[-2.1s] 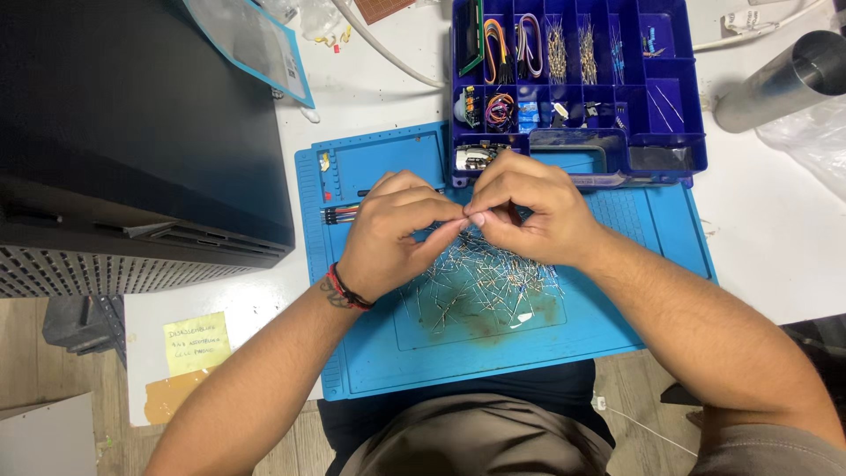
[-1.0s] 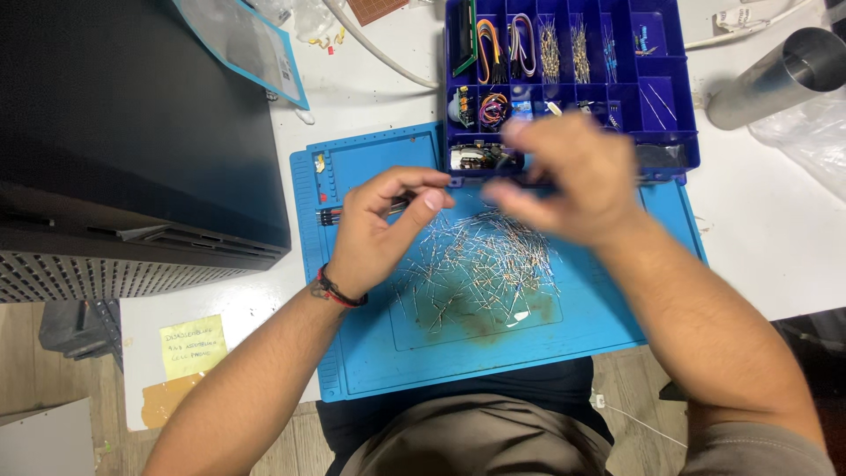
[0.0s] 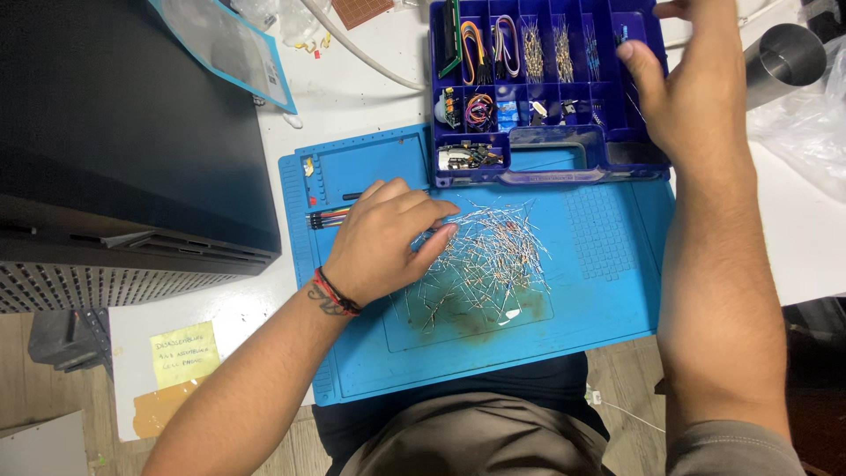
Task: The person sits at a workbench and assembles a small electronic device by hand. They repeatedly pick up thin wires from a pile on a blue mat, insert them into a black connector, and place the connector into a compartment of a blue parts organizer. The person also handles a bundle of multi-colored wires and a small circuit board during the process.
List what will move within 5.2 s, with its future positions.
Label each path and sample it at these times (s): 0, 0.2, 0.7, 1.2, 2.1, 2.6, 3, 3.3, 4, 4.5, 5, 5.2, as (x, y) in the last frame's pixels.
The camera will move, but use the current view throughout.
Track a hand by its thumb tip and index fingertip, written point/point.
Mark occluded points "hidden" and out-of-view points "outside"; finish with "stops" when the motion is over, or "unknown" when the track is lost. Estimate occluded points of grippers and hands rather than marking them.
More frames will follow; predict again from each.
small blue resistor with thin wire leads: (444, 223) (446, 227) (450, 240) (466, 230) (460, 216) stops
left hand: (454, 230)/(453, 216) (445, 233)/(454, 220) (451, 250)/(454, 238) (456, 233)/(456, 232) (450, 214)/(455, 208) stops
right hand: (629, 41)/outside (627, 39)/(668, 54) (523, 124)/(534, 124) (473, 220)/(477, 188) (462, 214)/(468, 215) (465, 213)/(477, 220) (462, 209)/(467, 210) (462, 210)/(464, 214) (463, 211)/(470, 216) (460, 212)/(468, 217) (460, 209)/(466, 214) (459, 211)/(461, 215)

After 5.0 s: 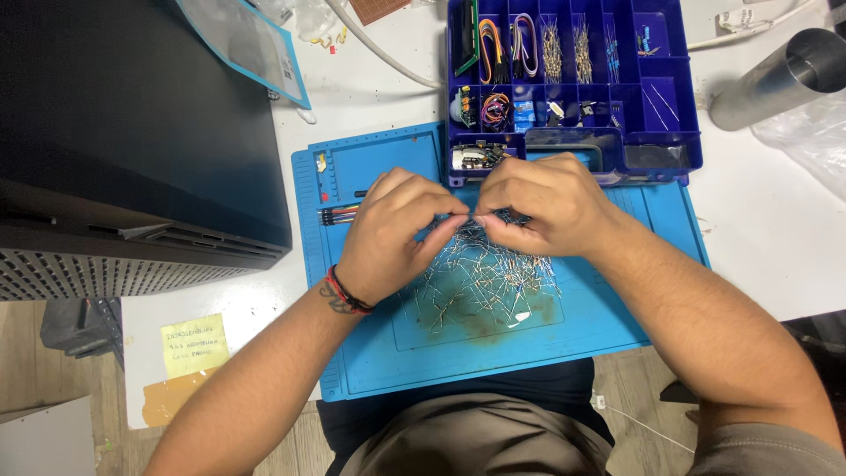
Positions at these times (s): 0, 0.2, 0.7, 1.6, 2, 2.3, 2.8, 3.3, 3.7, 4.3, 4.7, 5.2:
right hand: (474, 210)/(480, 214) (473, 212)/(474, 216) (474, 210)/(475, 217) (476, 209)/(475, 209) (471, 223)/(468, 186) (471, 211)/(473, 209) (473, 211)/(476, 210) (474, 214)/(476, 214) (473, 212)/(481, 213) (470, 211)/(481, 214) (471, 208)/(477, 208) (476, 204)/(477, 207)

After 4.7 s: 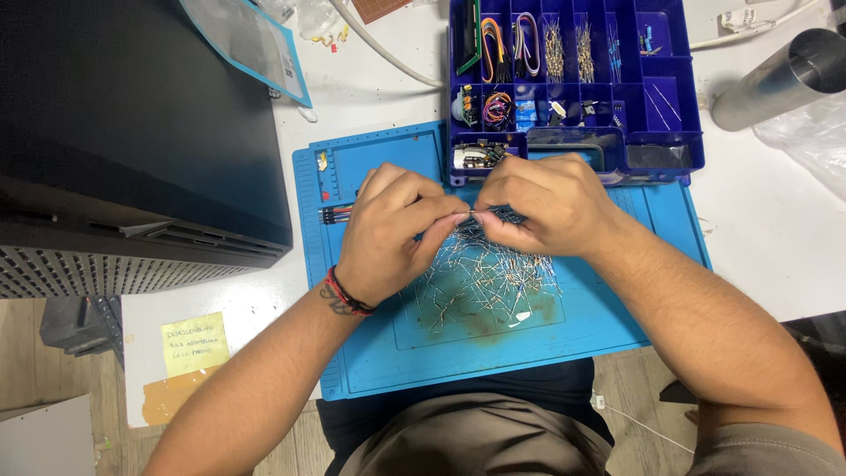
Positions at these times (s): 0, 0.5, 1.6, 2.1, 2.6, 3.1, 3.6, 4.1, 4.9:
left hand: (459, 212)/(464, 210) (453, 206)/(460, 205) (462, 235)/(468, 221) (462, 246)/(463, 226) (463, 247)/(449, 244) (467, 220)/(463, 215) (468, 222)/(467, 204) (463, 211)/(467, 201) (459, 206)/(464, 201)
right hand: (472, 207)/(479, 207) (477, 202)/(478, 205) (612, 54)/(615, 14) (587, 75)/outside (507, 139)/(562, 182) (469, 232)/(483, 208) (474, 210)/(479, 211) (475, 204)/(472, 205) (478, 202)/(485, 212)

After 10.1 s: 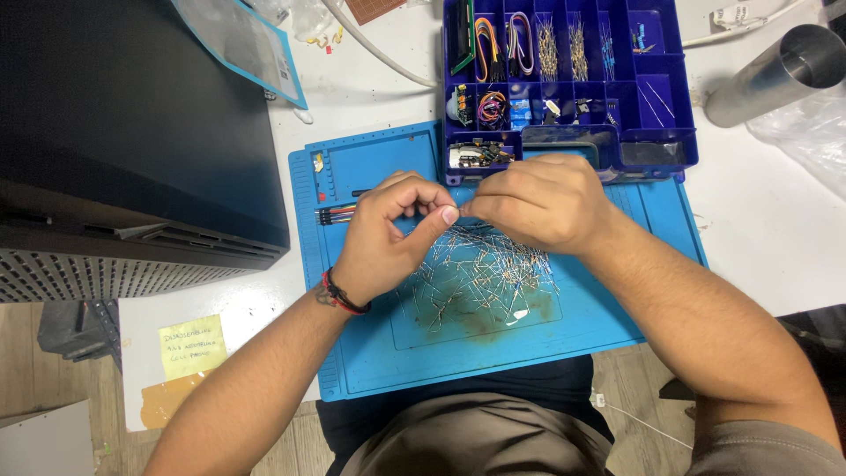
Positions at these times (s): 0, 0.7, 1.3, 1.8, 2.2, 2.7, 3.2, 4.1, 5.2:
right hand: (470, 202)/(470, 207) (464, 206)/(472, 205) (465, 208)/(464, 197) (467, 192)/(467, 194) (471, 189)/(472, 191) (471, 191)/(475, 194) (470, 190)/(470, 188) (471, 193)/(479, 200) (471, 196)/(479, 203)

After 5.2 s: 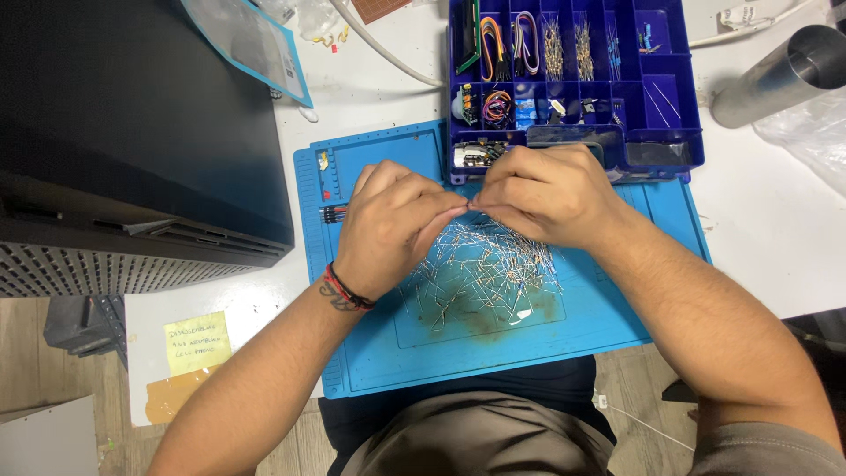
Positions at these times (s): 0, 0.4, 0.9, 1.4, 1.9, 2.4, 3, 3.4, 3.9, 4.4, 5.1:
small blue resistor with thin wire leads: (471, 205) (470, 205) (465, 200) (598, 54) hidden hidden hidden hidden hidden hidden hidden
small blue resistor with thin wire leads: hidden hidden hidden hidden hidden hidden hidden (473, 219) (475, 210) (472, 211) (490, 198)
left hand: (459, 207)/(462, 202) (459, 205)/(464, 201) (457, 207)/(463, 199) (460, 203)/(452, 177) (446, 205)/(456, 191) (465, 251)/(467, 222) (468, 230)/(458, 230) (466, 222)/(464, 214) (465, 217)/(466, 206) (464, 215)/(467, 209) (454, 205)/(459, 200)
right hand: (475, 195)/(482, 202) (477, 197)/(478, 201) (478, 193)/(475, 197) (609, 51)/(608, 47) (610, 52)/(606, 21) (580, 82)/(562, 64) (500, 165)/(489, 161) (471, 221)/(488, 208) (481, 202)/(488, 206) (478, 204)/(481, 207) (497, 190)/(502, 196)

